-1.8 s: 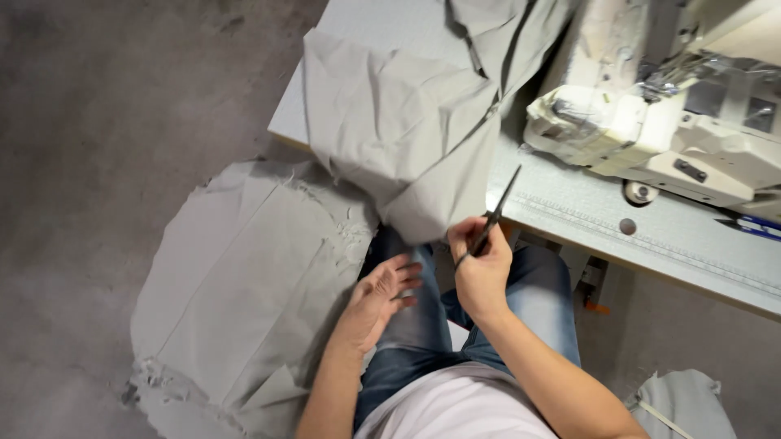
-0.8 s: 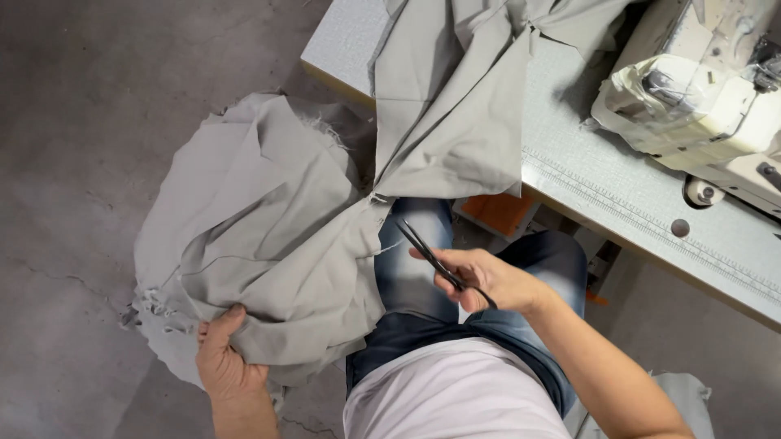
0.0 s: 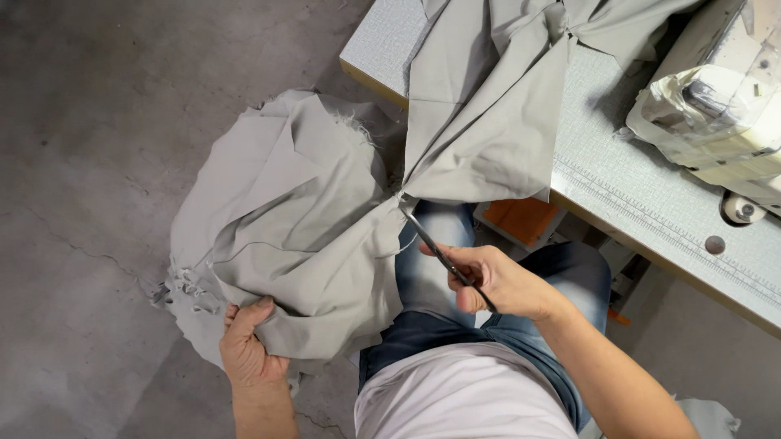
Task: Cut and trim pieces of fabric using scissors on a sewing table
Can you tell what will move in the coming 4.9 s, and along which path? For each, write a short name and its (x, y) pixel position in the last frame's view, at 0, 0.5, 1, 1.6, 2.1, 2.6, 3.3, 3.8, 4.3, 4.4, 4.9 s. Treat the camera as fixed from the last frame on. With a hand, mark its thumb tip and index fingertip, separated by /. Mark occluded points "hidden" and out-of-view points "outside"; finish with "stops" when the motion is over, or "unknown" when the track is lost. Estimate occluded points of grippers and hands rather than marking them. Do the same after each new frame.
black scissors: (442, 256) (420, 220) (416, 268) (378, 316) (295, 353) (520, 211) (478, 286) (469, 258) (429, 226) (432, 216) (443, 256)
grey fabric piece: (317, 268) (309, 273) (286, 291) (206, 217) (276, 235) (246, 185) stops
grey fabric piece: (486, 116) (486, 116) (486, 116) (486, 116) (486, 116) (486, 116) (450, 149) (352, 205) (318, 247) stops
grey fabric piece: (622, 24) (622, 24) (622, 24) (622, 24) (622, 24) (622, 24) (599, 33) (531, 58) (474, 92) (486, 77) (486, 77)
left hand: (265, 302)/(245, 311) (256, 305)/(238, 311) (346, 250)/(339, 235) (131, 173)/(148, 171) (156, 234)/(162, 230) (244, 248)/(236, 237) (294, 189)/(382, 156) (295, 259)/(292, 242) (251, 308)/(245, 294) (249, 303)/(242, 290) (267, 297)/(277, 286)
right hand: (447, 296)/(418, 250) (422, 268)/(401, 223) (401, 303)/(411, 281) (383, 316)/(355, 292) (343, 349)/(315, 343) (484, 214)/(507, 199) (443, 279)/(455, 261) (475, 311)/(450, 244) (462, 269)/(407, 214) (465, 266)/(413, 211) (433, 317)/(421, 252)

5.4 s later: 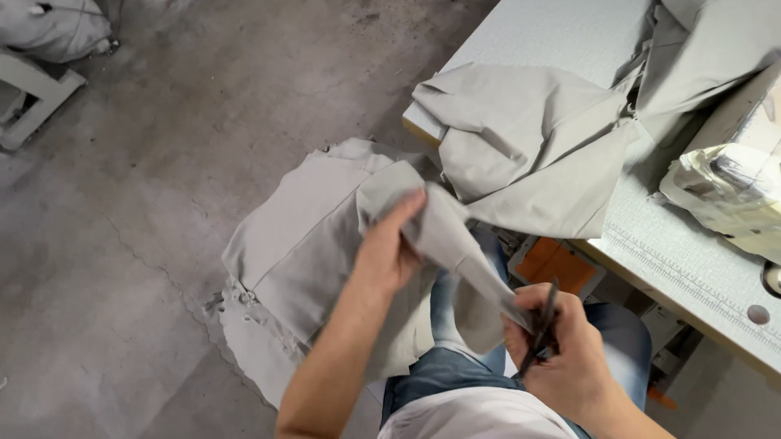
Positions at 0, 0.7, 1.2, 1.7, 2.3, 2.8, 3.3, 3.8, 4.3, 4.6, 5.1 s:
black scissors: (542, 329) (345, 358) (555, 214) (496, 308) (406, 372) (401, 407) (497, 299) (496, 281) (489, 307) (532, 278) (393, 313)
grey fabric piece: (437, 250) (364, 244) (310, 237) (310, 237) (310, 237) (310, 237) (310, 237) (310, 237) (310, 237) (310, 237) hidden
grey fabric piece: (537, 146) (537, 146) (537, 146) (517, 199) (462, 235) (374, 297) (367, 289) (362, 294) (430, 307) (443, 282) (316, 229)
grey fabric piece: (708, 55) (708, 55) (708, 55) (659, 95) (627, 136) (568, 179) stops
left hand: (423, 196)/(423, 190) (258, 256)/(248, 250) (410, 282)/(415, 269) (481, 218)/(489, 228) (397, 277)/(395, 267) (274, 352)/(259, 326) (256, 311)/(260, 282) (265, 307)/(262, 283) (427, 305)/(428, 289) (421, 217)/(417, 210) (235, 242)/(221, 212)
right hand: (510, 324)/(525, 305) (390, 364)/(363, 352) (553, 246)/(572, 212) (538, 342)/(505, 294) (438, 353)/(415, 329) (415, 404)/(367, 365) (521, 335)/(471, 284) (486, 315)/(467, 261) (469, 338)/(472, 308) (515, 305)/(525, 282) (422, 323)/(399, 309)

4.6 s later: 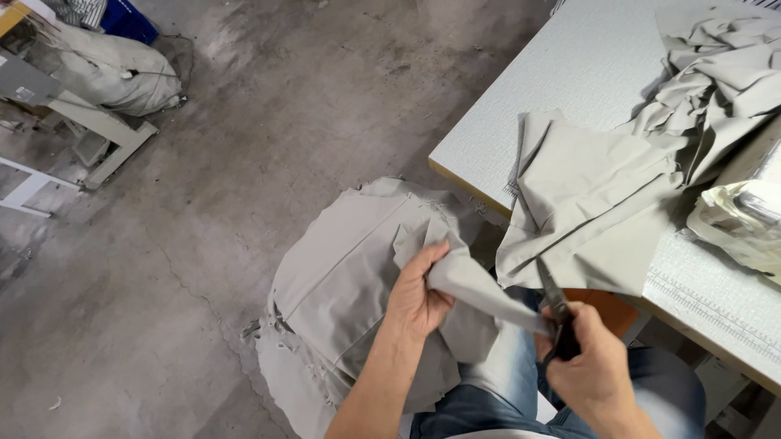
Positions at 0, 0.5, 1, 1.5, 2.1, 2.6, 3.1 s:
black scissors: (558, 310) (421, 339) (398, 353) (638, 303) (559, 329) (550, 283) (517, 270)
grey fabric piece: (458, 293) (357, 251) (383, 269) (366, 269) stops
grey fabric piece: (588, 207) (588, 207) (588, 207) (588, 207) (545, 226) (460, 254) (417, 312)
grey fabric piece: hidden hidden hidden (702, 119) (698, 144) (654, 161) (604, 205)
left hand: (447, 247)/(444, 242) (282, 267)/(271, 241) (320, 327)/(287, 310) (376, 321)/(381, 305) (519, 266)/(521, 256) (435, 282)/(430, 263) (367, 311)/(364, 295)
right hand: (542, 336)/(551, 313) (449, 350)/(427, 335) (448, 372)/(429, 358) (591, 299)/(614, 295) (522, 333)/(530, 328) (532, 311)/(539, 270) (535, 310)/(514, 262)

